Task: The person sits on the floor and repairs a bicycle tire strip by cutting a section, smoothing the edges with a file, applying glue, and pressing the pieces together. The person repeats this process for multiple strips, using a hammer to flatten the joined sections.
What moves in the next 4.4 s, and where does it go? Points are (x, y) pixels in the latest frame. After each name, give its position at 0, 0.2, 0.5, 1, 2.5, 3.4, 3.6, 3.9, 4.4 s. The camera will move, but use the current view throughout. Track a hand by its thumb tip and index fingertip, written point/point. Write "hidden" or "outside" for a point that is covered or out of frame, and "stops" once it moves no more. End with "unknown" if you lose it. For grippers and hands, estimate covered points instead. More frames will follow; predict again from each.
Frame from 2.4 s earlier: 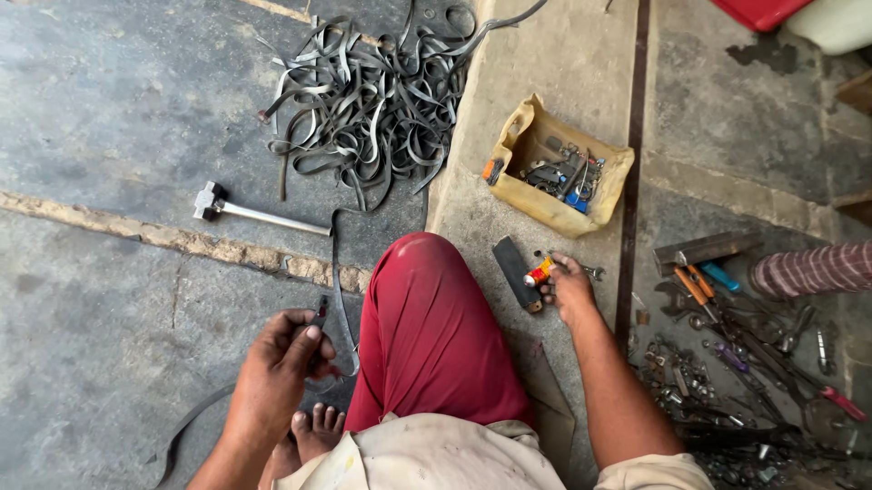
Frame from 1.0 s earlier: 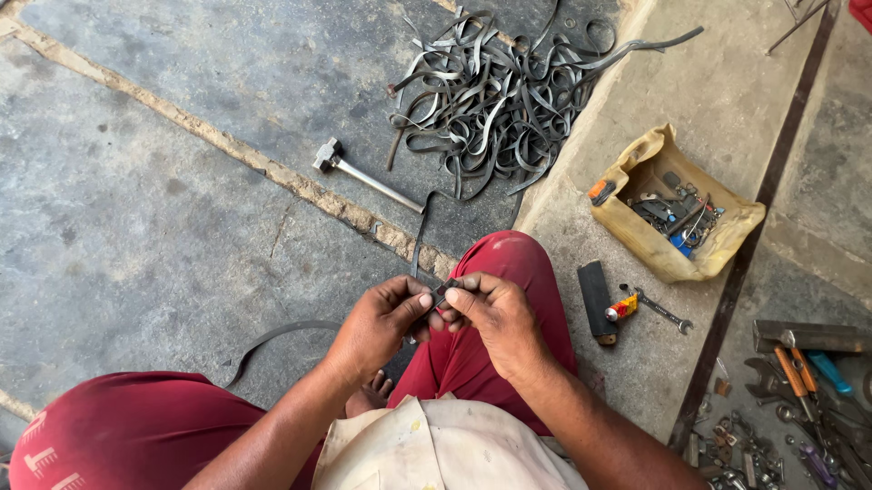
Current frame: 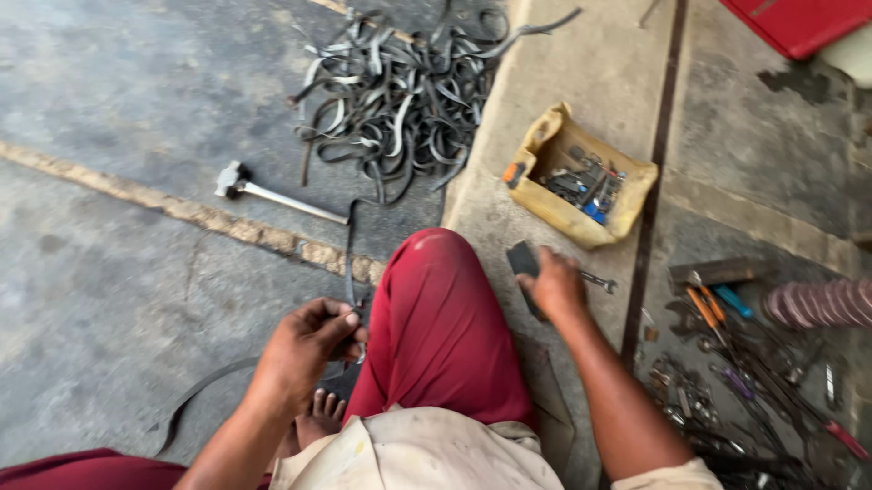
dark flat file block: (526, 272) (522, 266) (533, 266) (466, 309) (451, 329) (449, 320) stops
long black rubber strip: (218, 374) (220, 376) (224, 371) (238, 368) (237, 367) (238, 367) (237, 369) stops
left hand: (351, 315)/(354, 318) (350, 313)/(354, 319) (357, 318)/(359, 324) (403, 316)/(403, 321) (428, 315)/(430, 321) (427, 311)/(427, 320) stops
right hand: (519, 274)/(542, 240) (514, 287)/(531, 252) (540, 258)/(527, 245) (467, 322)/(478, 275) (449, 349)/(440, 302) (444, 352)/(436, 297) (444, 351)/(439, 295) stops

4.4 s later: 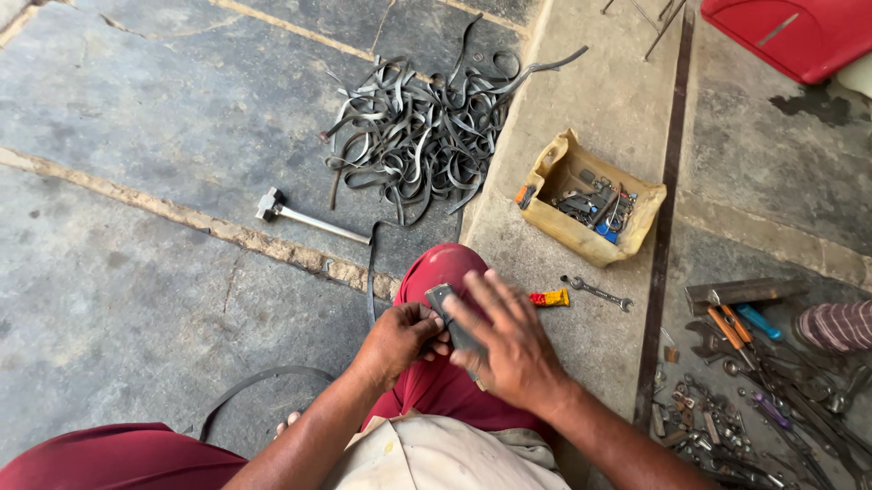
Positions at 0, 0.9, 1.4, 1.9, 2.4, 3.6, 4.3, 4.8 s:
red and yellow glue tube: (549, 297) (549, 297) (549, 297) (549, 297) (549, 297) (549, 297) (549, 297) (529, 298)
dark flat file block: (458, 324) (456, 325) (475, 307) (512, 325) (546, 342) stops
long black rubber strip: (262, 374) (262, 375) (260, 379) (251, 385) (225, 394) (210, 403) (318, 340) (328, 341)
black rubber strip: (371, 279) (370, 279) (372, 270) (371, 318) (359, 284) (356, 287) (371, 284) (374, 280)
left hand: (439, 317)/(440, 327) (437, 317)/(438, 325) (423, 310)/(425, 317) (376, 269)/(378, 271) (338, 261)/(337, 259) (318, 255)/(318, 256) (292, 266)/(291, 265) (310, 271)/(310, 268)
right hand: (454, 352)/(452, 300) (452, 351)/(452, 299) (484, 337)/(501, 274) (521, 318)/(528, 284) (358, 363)/(347, 335) (342, 362)/(325, 322) (538, 269)/(542, 254) (540, 296)/(535, 292)

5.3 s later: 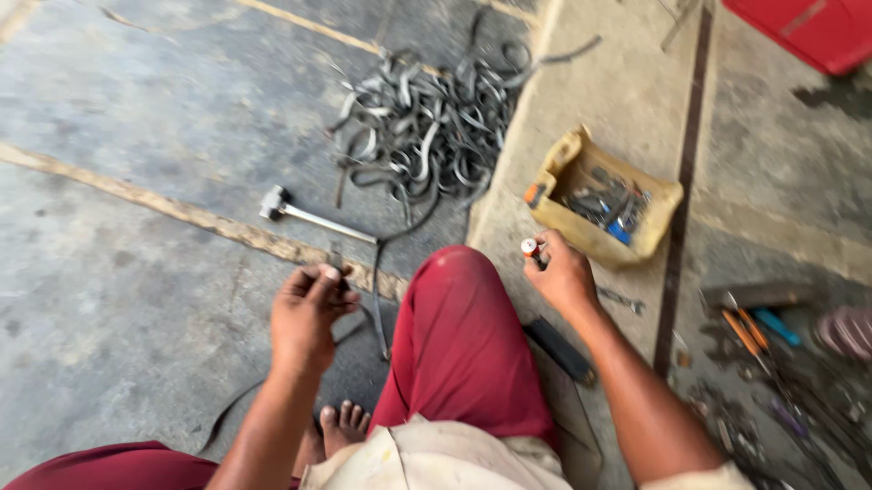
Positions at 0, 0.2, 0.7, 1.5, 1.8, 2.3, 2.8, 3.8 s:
red and yellow glue tube: (533, 252) (420, 281) (356, 296) (369, 307) (373, 313) (483, 240) (556, 192) (556, 192)
long black rubber strip: (238, 397) (247, 391) (236, 396) (239, 395) (247, 390) (243, 393) (234, 396) (183, 426)
black rubber strip: (377, 299) (376, 320) (372, 329) (374, 340) (372, 268) (374, 291) (370, 267) (338, 308)
left hand: (330, 274)/(330, 274) (344, 272)/(342, 274) (342, 272)/(343, 278) (349, 276)/(349, 282) (349, 280)/(347, 284) (328, 277)/(330, 280) (354, 280)/(357, 280) (301, 285)/(302, 287)
right hand: (531, 266)/(540, 250) (445, 285)/(444, 262) (407, 286)/(401, 274) (396, 289)/(399, 279) (393, 292)/(386, 289) (568, 184)/(575, 176) (430, 252)/(420, 242) (361, 257)/(357, 253)

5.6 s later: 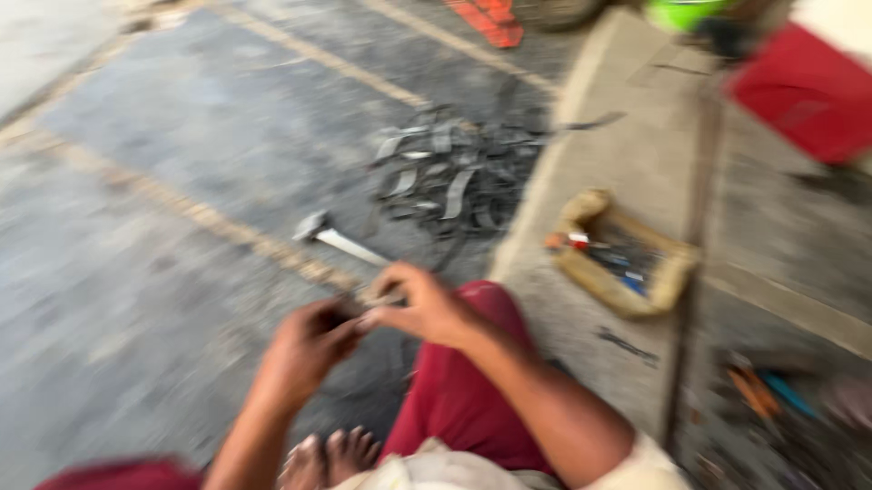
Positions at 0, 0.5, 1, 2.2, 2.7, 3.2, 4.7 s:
steel hammer: (343, 244) (343, 244) (343, 244) (325, 231) (320, 158) (326, 230) (311, 332)
long black rubber strip: (347, 316) (339, 285) (334, 265) (231, 450) (236, 444) (240, 441) (241, 438)
black rubber strip: (388, 299) (404, 273) (405, 224) (321, 315) (327, 290) (323, 308) (316, 281)
right hand: (370, 322)/(376, 293) (434, 282)/(427, 269) (449, 175)/(444, 156) (329, 252)/(332, 239) (321, 167)/(323, 156) (343, 243)/(345, 238) (326, 341)/(331, 326)

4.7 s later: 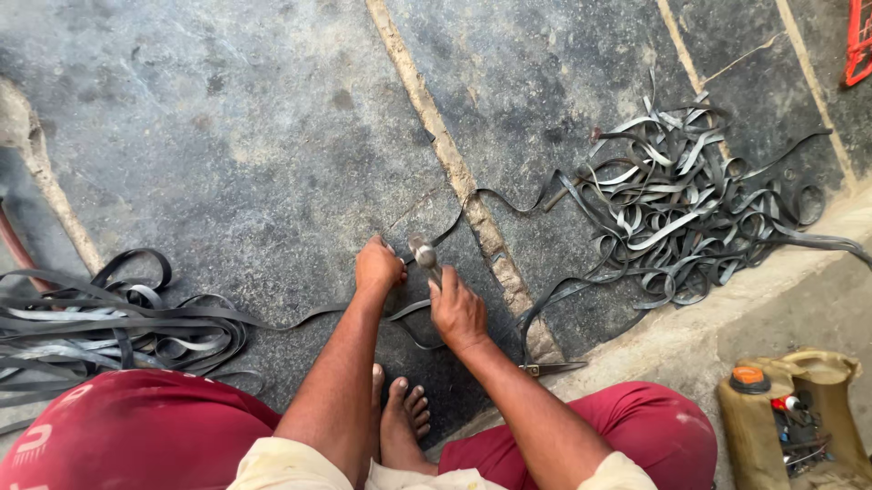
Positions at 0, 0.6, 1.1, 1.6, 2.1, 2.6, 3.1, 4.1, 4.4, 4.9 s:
steel hammer: (433, 271) (430, 265) (410, 144) (389, 134) stops
long black rubber strip: (313, 314) (317, 316) (331, 313) (342, 349) outside hidden hidden hidden hidden hidden
black rubber strip: (461, 215) (461, 213) (480, 192) (458, 255) (465, 299) (310, 317) (403, 341) (303, 318) (329, 381) (401, 322)
left hand: (399, 255)/(392, 249) (400, 256)/(390, 245) (399, 255)/(393, 252) (442, 273)/(439, 276) (408, 295)/(405, 290) (403, 389)/(375, 373) (374, 359)/(367, 339) outside (264, 326)/(268, 271) (291, 314)/(282, 332)
right hand: (433, 280)/(446, 269) (434, 288)/(448, 279) (392, 175)/(399, 163) (466, 263)/(465, 239) (498, 334)/(495, 335) (526, 350)/(521, 348) (407, 376)/(409, 365) (503, 340)/(499, 343) (421, 374)/(425, 373) (503, 352)/(504, 353)

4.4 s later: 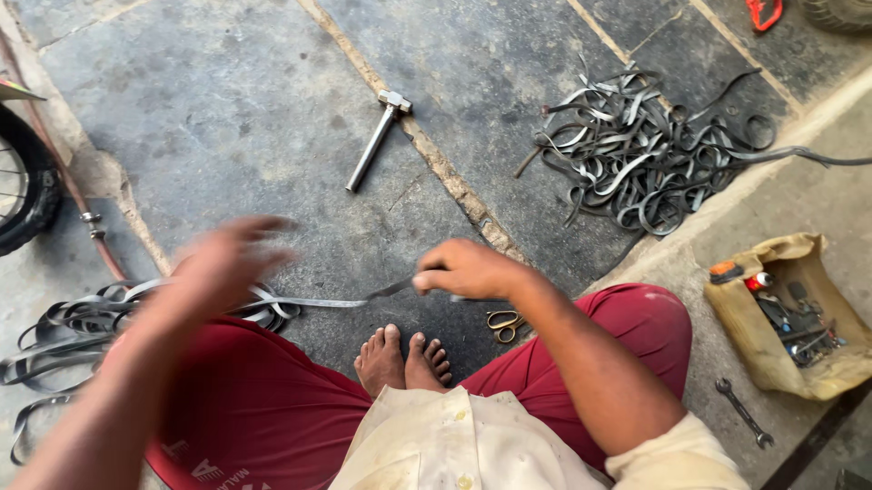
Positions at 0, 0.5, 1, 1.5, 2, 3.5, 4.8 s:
black rubber strip: (347, 302) (395, 246) (427, 238) (408, 232) (359, 341) (469, 291) (468, 270)
black rubber strip: hidden hidden hidden hidden hidden (550, 178) (481, 224)
left hand: (293, 254)/(292, 224) (312, 246)/(308, 268) (261, 248)/(258, 274) (240, 247)/(230, 269) (184, 246)/(183, 242) (463, 296)/(459, 306) (464, 274)/(463, 285)
right hand: (419, 287)/(425, 293) (479, 257)/(485, 266) (590, 231)/(589, 246) (600, 206)/(600, 213) (390, 314)/(393, 310) (568, 195)/(567, 193) (487, 262)/(480, 259)

